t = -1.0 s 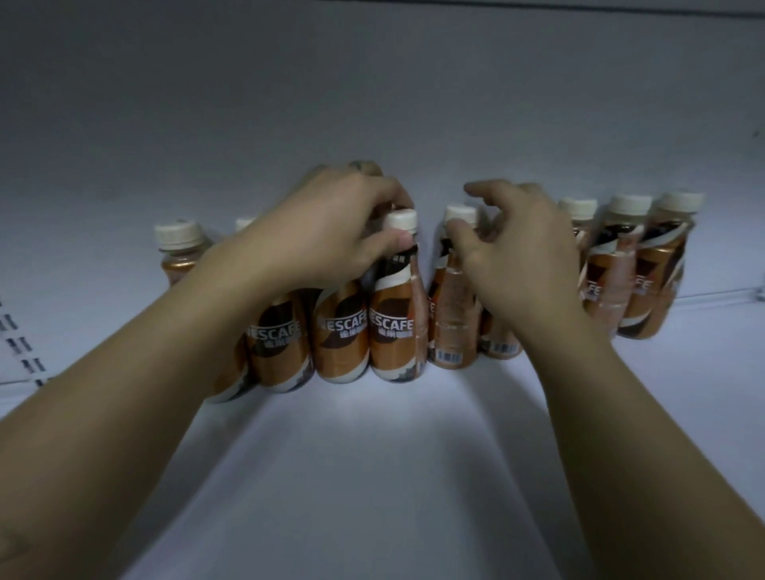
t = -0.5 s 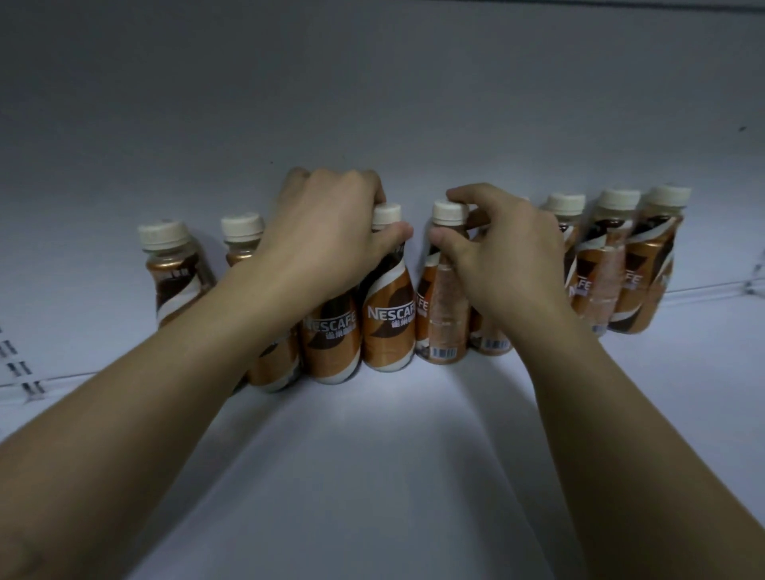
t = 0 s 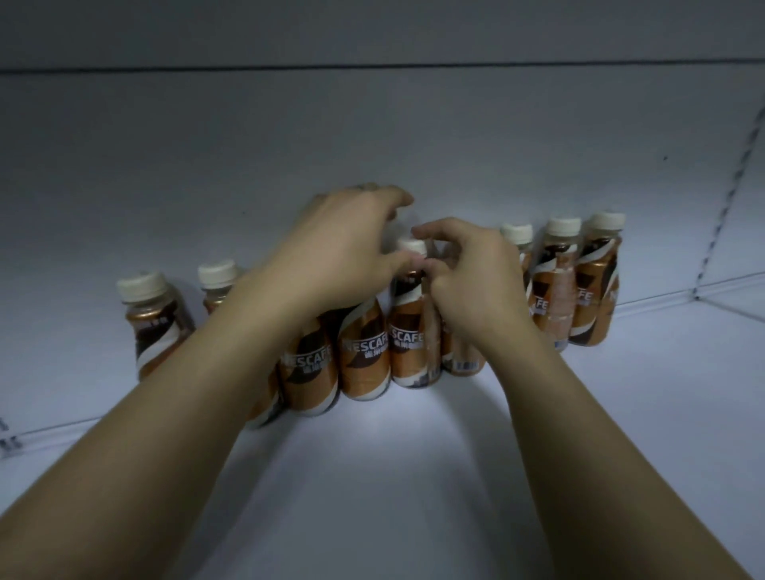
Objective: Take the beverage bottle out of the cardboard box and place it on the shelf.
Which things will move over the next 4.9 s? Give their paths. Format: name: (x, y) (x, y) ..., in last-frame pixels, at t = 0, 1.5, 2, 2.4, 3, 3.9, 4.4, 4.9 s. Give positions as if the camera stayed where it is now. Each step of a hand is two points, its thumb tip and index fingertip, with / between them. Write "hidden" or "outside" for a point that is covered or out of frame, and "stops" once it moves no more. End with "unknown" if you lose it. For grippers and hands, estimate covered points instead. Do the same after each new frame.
Nescafe coffee bottle: (414, 319) (423, 322) (421, 323) (422, 322) (419, 323) (425, 277) stops
Nescafe coffee bottle: (460, 341) (467, 310) (466, 309) (467, 310) (467, 310) (477, 320) stops
Nescafe coffee bottle: (521, 275) (521, 275) (521, 275) (521, 275) (521, 275) (510, 301) stops
left hand: (427, 253)/(413, 194) (446, 253)/(427, 236) (449, 254)/(421, 236) (460, 254)/(421, 235) (452, 257)/(419, 231) (531, 246)/(547, 217) (554, 236)/(515, 229) (546, 246)/(539, 213)
right hand: (427, 255)/(416, 225) (444, 246)/(478, 214) (459, 252)/(474, 224) (442, 250)/(473, 225) (455, 248)/(469, 224) (586, 235)/(588, 227) (535, 270)/(559, 238) (536, 268)/(561, 248)

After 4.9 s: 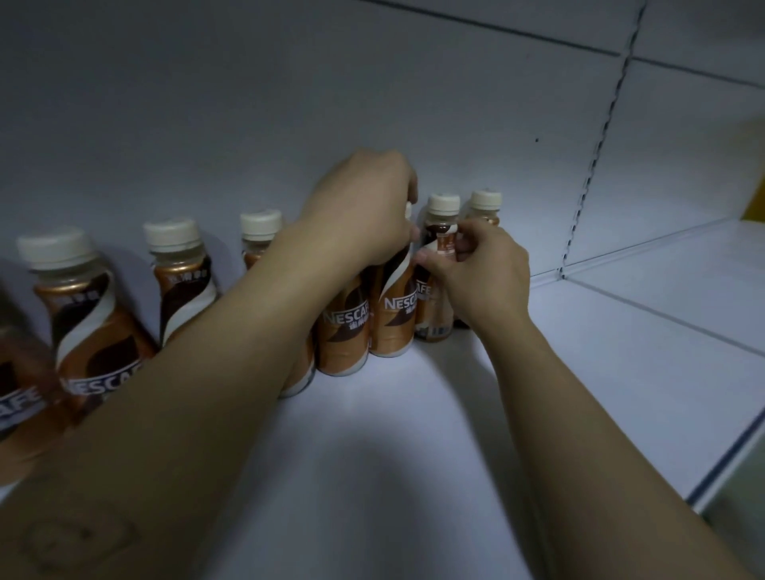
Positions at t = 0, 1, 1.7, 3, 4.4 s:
Nescafe coffee bottle: (480, 233) (480, 233) (480, 233) (478, 262) (476, 266)
left hand: (423, 227)/(416, 190) (413, 219)/(417, 186) (413, 242)/(416, 190) (447, 234)/(446, 199) (452, 248)/(451, 195)
right hand: (415, 251)/(441, 230) (442, 230)/(463, 203) (426, 232)/(447, 219) (476, 245)/(473, 235) (468, 249)/(509, 221)

